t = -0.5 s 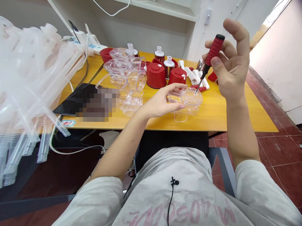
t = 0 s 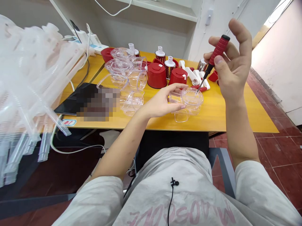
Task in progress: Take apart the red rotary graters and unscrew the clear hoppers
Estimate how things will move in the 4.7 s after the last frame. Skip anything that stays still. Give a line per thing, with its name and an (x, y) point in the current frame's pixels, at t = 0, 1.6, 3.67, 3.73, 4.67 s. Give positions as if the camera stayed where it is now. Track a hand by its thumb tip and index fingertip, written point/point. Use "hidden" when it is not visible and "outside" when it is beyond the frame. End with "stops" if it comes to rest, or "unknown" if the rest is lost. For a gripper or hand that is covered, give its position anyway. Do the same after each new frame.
right hand: (226, 68)/(235, 25) (224, 67)/(236, 24) (218, 66)/(227, 28) (217, 65)/(226, 28) (219, 62)/(226, 26)

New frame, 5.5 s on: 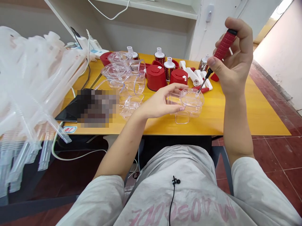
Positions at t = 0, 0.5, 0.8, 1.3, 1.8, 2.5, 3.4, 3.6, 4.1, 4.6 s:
right hand: (212, 64)/(227, 23) (210, 62)/(223, 22) (218, 60)/(227, 24) (214, 61)/(233, 14) (211, 61)/(226, 15) (217, 74)/(223, 23) (209, 83)/(225, 16) (210, 81)/(228, 13) (210, 72)/(227, 13) (214, 72)/(225, 13)

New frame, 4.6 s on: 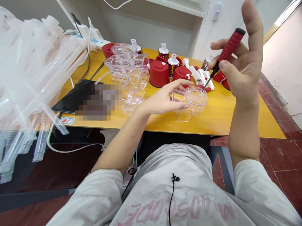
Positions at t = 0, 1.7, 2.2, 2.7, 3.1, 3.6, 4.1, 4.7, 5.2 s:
red-handled screwdriver: (224, 57) (217, 72) (204, 88) (242, 69) (240, 74) (232, 75) (234, 76) (235, 73) (235, 72)
right hand: (224, 72)/(241, 14) (204, 78)/(201, 72) (203, 89)/(210, 90) (254, 45)/(234, 62) (254, 46)/(238, 69) (231, 58)/(227, 68) (217, 68)/(218, 62) (229, 66)/(235, 50) (251, 68)/(249, 45)

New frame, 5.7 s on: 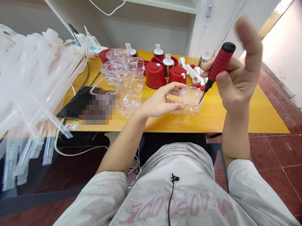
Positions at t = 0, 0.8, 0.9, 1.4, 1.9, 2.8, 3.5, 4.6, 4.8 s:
red-handled screwdriver: (216, 70) (214, 66) (216, 67) (218, 68) (217, 69) (217, 68) (221, 69) (215, 64) (212, 64)
right hand: (220, 102)/(243, 32) (219, 80)/(227, 35) (217, 80)/(226, 36) (225, 82)/(222, 36) (222, 77)/(233, 22) (224, 79)/(238, 28) (222, 77)/(227, 33) (214, 73)/(230, 32) (211, 80)/(214, 38)

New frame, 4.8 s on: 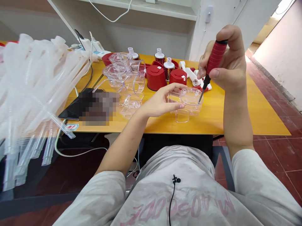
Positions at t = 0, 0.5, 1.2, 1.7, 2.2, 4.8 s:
red-handled screwdriver: (211, 67) (202, 60) (198, 59) (202, 59) (202, 58) hidden
clear plastic grater hopper: (187, 103) (180, 97) (179, 97) (179, 97) (179, 97) (186, 102)
left hand: (186, 108)/(187, 89) (179, 102)/(179, 83) (180, 101)/(178, 83) (180, 102)/(178, 84) (180, 102)/(178, 83) (162, 79)/(171, 76)
right hand: (210, 81)/(212, 42) (207, 55)/(209, 36) (202, 52)/(198, 31) (201, 54)/(202, 28) (208, 49)/(208, 21) unknown

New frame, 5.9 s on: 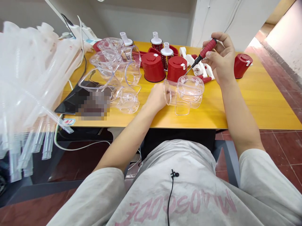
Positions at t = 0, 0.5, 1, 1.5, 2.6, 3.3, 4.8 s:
red-handled screwdriver: (201, 56) (224, 33) (224, 32) (217, 37) (219, 38) (217, 36) (215, 35)
right hand: (205, 53)/(214, 37) (240, 27)/outside outside (230, 25)/outside (219, 25)/outside (231, 27)/outside (235, 51)/outside

